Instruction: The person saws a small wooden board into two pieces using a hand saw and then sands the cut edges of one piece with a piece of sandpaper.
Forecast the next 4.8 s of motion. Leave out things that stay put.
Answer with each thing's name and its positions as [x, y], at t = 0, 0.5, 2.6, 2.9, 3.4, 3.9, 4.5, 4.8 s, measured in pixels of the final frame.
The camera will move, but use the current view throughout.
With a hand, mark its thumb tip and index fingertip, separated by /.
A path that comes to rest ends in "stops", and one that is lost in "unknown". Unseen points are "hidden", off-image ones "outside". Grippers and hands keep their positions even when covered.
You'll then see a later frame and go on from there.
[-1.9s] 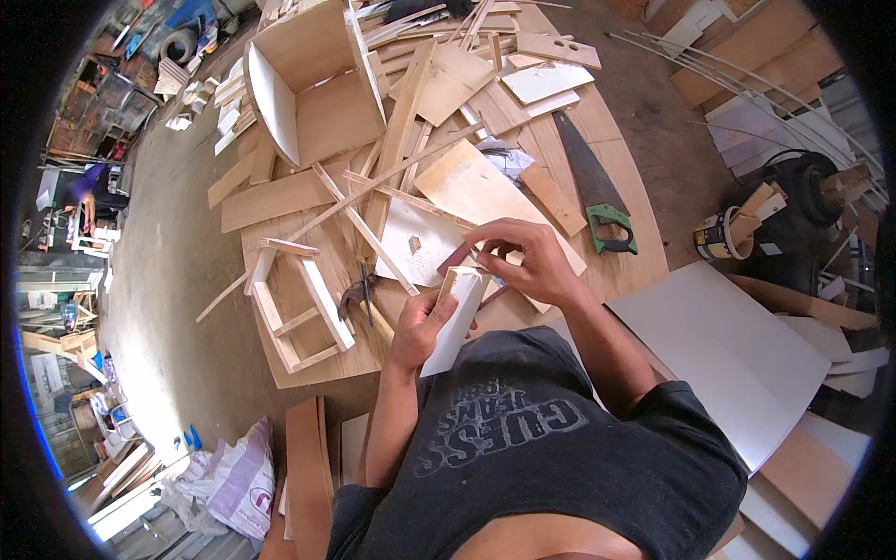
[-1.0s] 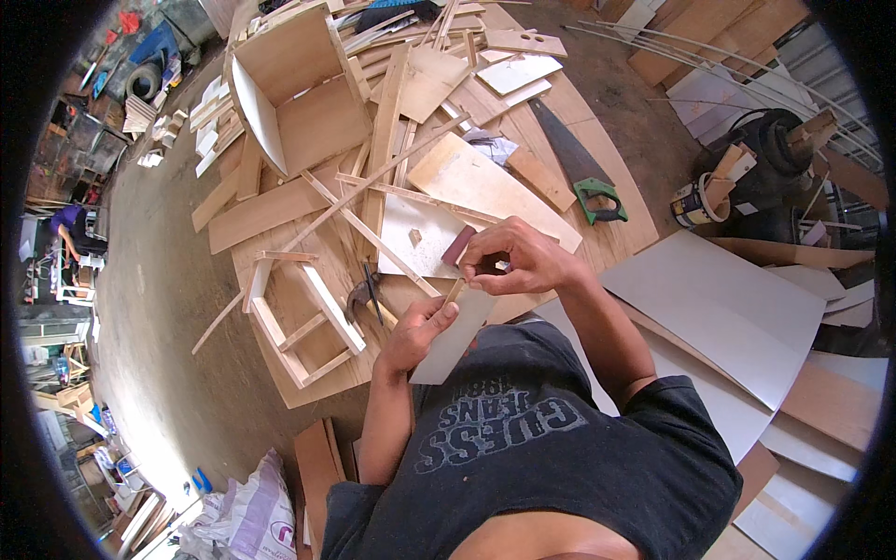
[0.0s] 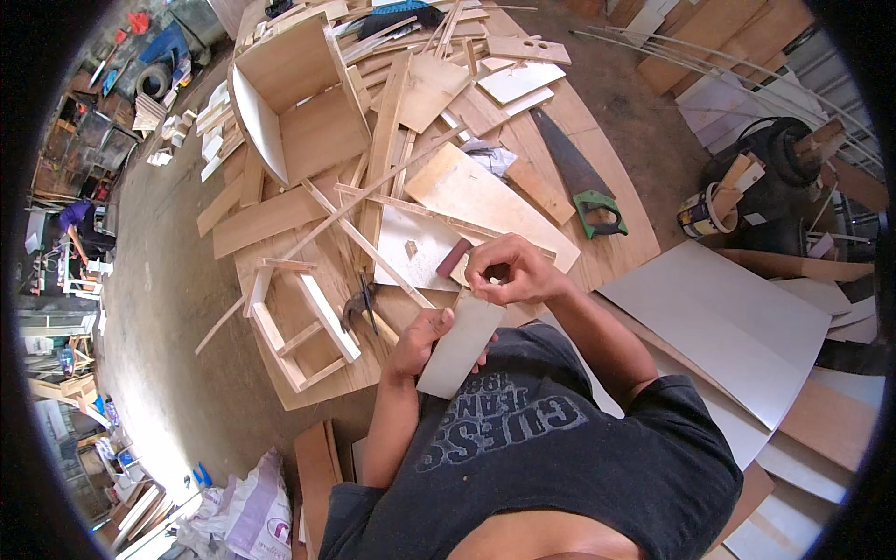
small white-faced wooden board: [461, 344] [425, 312] [423, 300] [426, 282] [432, 263] [427, 274] [427, 262] [433, 260]
maroon sandpaper on a wooden backing: [461, 262] [461, 262] [452, 279] [460, 269] [473, 254] [496, 225] [460, 251] [461, 240]
left hand: [447, 305]/[487, 326] [411, 283]/[440, 287] [448, 311]/[411, 263] [452, 297]/[416, 247] [455, 277]/[422, 226] [458, 285]/[414, 225] [455, 273]/[416, 241] [458, 271]/[425, 238]
right hand: [475, 293]/[481, 289] [471, 255]/[473, 246] [450, 284]/[447, 256] [456, 264]/[449, 243] [473, 248]/[457, 239] [515, 211]/[473, 206] [466, 252]/[457, 228] [465, 245]/[458, 218]

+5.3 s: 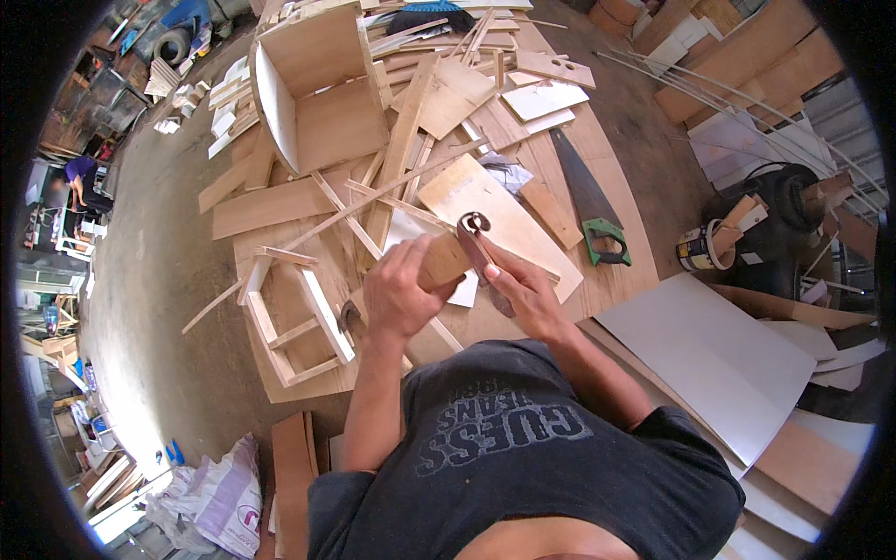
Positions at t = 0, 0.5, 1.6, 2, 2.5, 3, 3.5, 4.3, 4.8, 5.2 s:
small white-faced wooden board: [442, 262] [453, 271] [456, 264] [448, 255] [441, 254] [454, 278] [452, 294] [415, 292] [389, 278] [415, 318]
maroon sandpaper on a wooden backing: [480, 258] [480, 250] [478, 231] [482, 249] [476, 242] [479, 239] [473, 255] [462, 305] [537, 301] [509, 286]
left hand: [464, 284]/[435, 244] [466, 284]/[440, 246] [468, 277]/[444, 237] [471, 278]/[448, 238] [467, 277]/[438, 232] [467, 289]/[444, 242] [462, 305]/[441, 266] [444, 321]/[425, 278] [417, 294]/[379, 248] [447, 335]/[403, 277]
right hand: [484, 261]/[475, 239] [484, 257]/[473, 236] [485, 245]/[476, 223] [488, 250]/[482, 223] [485, 246]/[478, 220] [487, 250]/[474, 225] [474, 267]/[470, 239] [465, 309]/[464, 275] [541, 312]/[531, 279] [528, 298]/[498, 258]

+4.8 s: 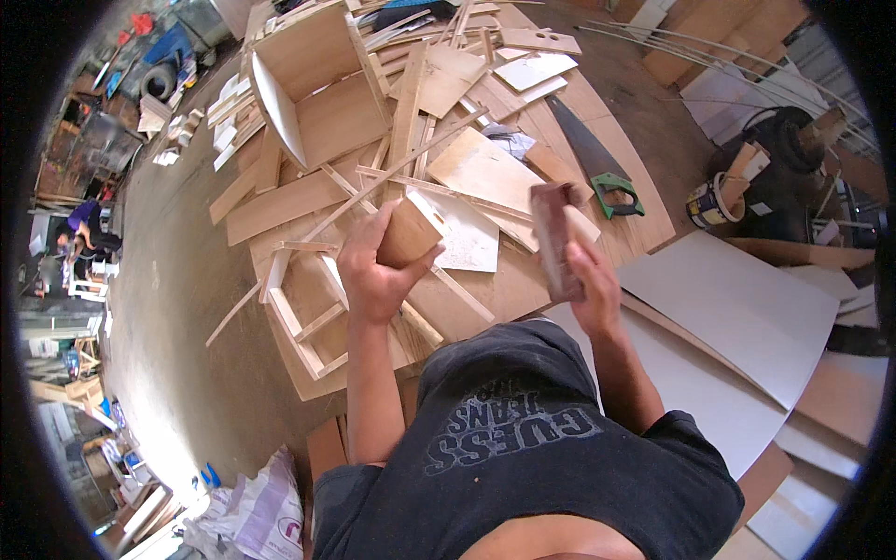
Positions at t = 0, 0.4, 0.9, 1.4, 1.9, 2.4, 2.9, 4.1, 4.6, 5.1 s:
small white-faced wooden board: [410, 232] [441, 266] [456, 292] [431, 312] [399, 312] [413, 300] [416, 297] [403, 277] [398, 273] [399, 270]
maroon sandpaper on a wooden backing: [557, 242] [529, 228] [510, 235] [502, 237] [459, 265] [468, 260] [467, 260] [450, 230] [473, 235] [434, 248]
left hand: [439, 246]/[397, 204] [474, 280]/[424, 227] [456, 303]/[448, 251] [417, 316]/[449, 295] [398, 320]/[420, 301] [424, 309]/[423, 274] [427, 309]/[426, 272] [425, 291]/[398, 249] [421, 278]/[388, 247] [425, 285]/[388, 241]
right hand: [564, 249]/[548, 224] [549, 233]/[513, 206] [530, 229]/[491, 211] [503, 266]/[475, 211] [461, 296]/[441, 238] [469, 288]/[450, 243] [473, 296]/[454, 233] [462, 267]/[433, 212] [482, 269]/[447, 227] [436, 242]/[424, 237]

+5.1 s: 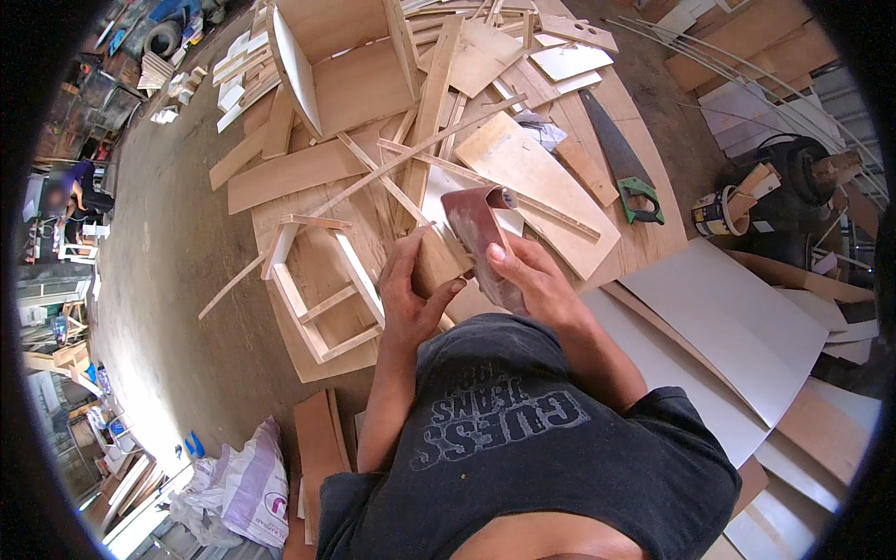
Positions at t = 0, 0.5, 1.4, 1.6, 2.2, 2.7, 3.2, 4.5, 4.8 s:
small white-faced wooden board: [440, 262] [442, 252] [451, 246] [440, 238] [433, 241] [440, 239] [441, 241] [431, 293] [437, 297]
maroon sandpaper on a wooden backing: [484, 245] [487, 240] [492, 232] [490, 240] [471, 220] [478, 222] [475, 226] [535, 234] [505, 230]
left hand: [468, 281]/[429, 229] [473, 274]/[434, 214] [474, 266]/[431, 198] [470, 265]/[426, 197] [457, 256]/[411, 195] [468, 258]/[435, 208] [466, 258]/[431, 218] [391, 292]/[444, 249] [411, 292]/[446, 250]
right hand: [493, 242]/[469, 229] [491, 234]/[470, 248] [498, 219]/[471, 229] [496, 232]/[474, 237] [464, 251]/[471, 215] [469, 238]/[474, 208] [468, 235]/[471, 208] [558, 223]/[512, 211] [506, 258]/[495, 228]

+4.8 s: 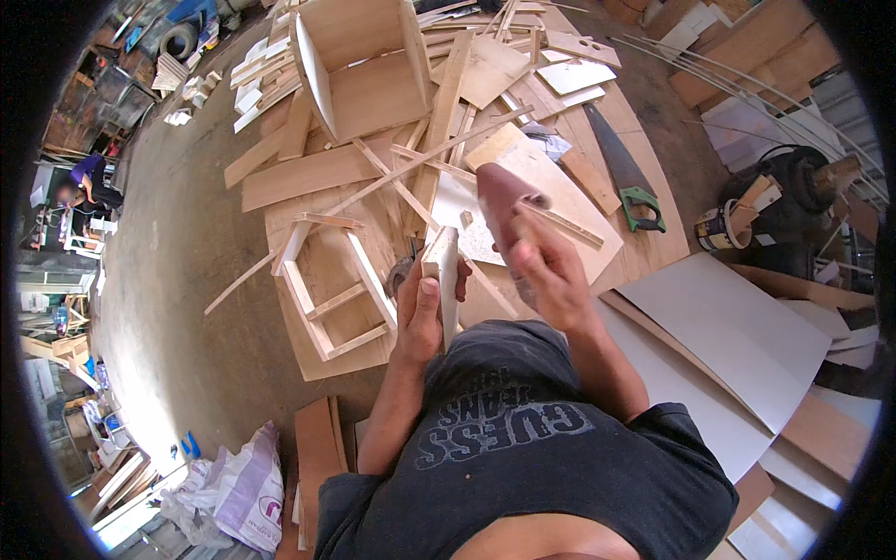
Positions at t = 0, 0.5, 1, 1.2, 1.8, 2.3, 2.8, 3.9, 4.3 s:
small white-faced wooden board: [445, 284] [449, 290] [456, 296] [461, 302] [468, 279] [473, 276] [478, 260] [528, 265] [539, 252]
maroon sandpaper on a wooden backing: [510, 221] [521, 204] [510, 170] [467, 215] [491, 217] [495, 228] [546, 242] [549, 232] [556, 220]
left hand: [421, 276]/[453, 243] [399, 263]/[462, 241] [413, 255]/[476, 253] [423, 251]/[480, 266] [473, 275]/[478, 241] [488, 281]/[472, 238] [500, 273]/[473, 231] [540, 279]/[516, 245] [555, 273]/[528, 239]
right hand: [511, 245]/[500, 221] [498, 255]/[504, 213] [493, 213]/[510, 172] [468, 258]/[477, 208] [483, 258]/[490, 222] [489, 268]/[495, 232] [567, 225]/[541, 213] [555, 244]/[544, 229] [560, 222]/[545, 214]

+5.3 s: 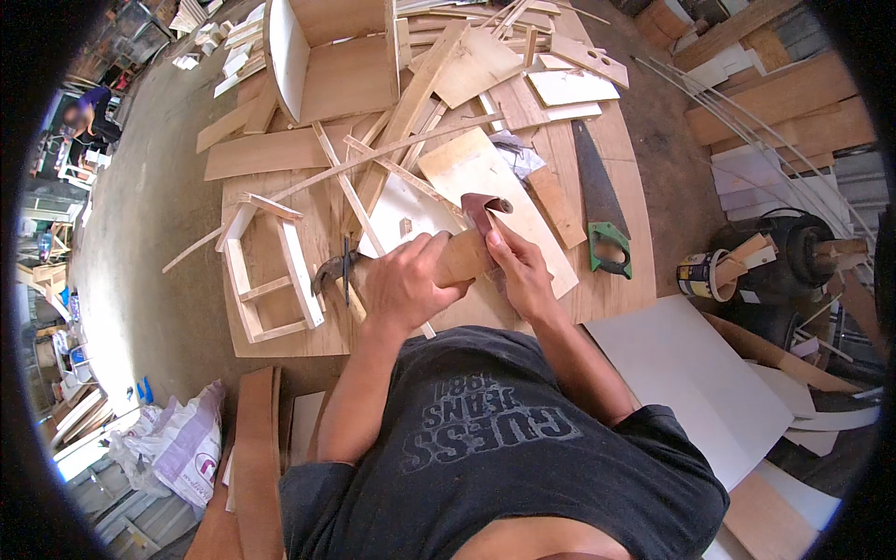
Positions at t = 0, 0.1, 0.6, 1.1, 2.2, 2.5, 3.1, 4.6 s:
small white-faced wooden board: [461, 259] [440, 236] [458, 254] [469, 263] [476, 266] [480, 266] [474, 262] [463, 262]
maroon sandpaper on a wooden backing: [483, 223] [485, 231] [490, 228] [490, 224] [499, 220] [498, 213] [494, 212] [482, 207]
left hand: [462, 276]/[442, 237] [455, 265]/[433, 228] [462, 273]/[441, 235] [467, 279]/[450, 238] [473, 279]/[456, 239] [478, 278]/[463, 239] [474, 277]/[459, 241] [466, 275]/[452, 233]
right hand: [490, 234]/[478, 228] [489, 239]/[478, 230] [496, 240]/[485, 228] [501, 238]/[486, 228] [507, 242]/[493, 231] [506, 231]/[495, 218] [503, 229]/[491, 215] [486, 226]/[477, 211]

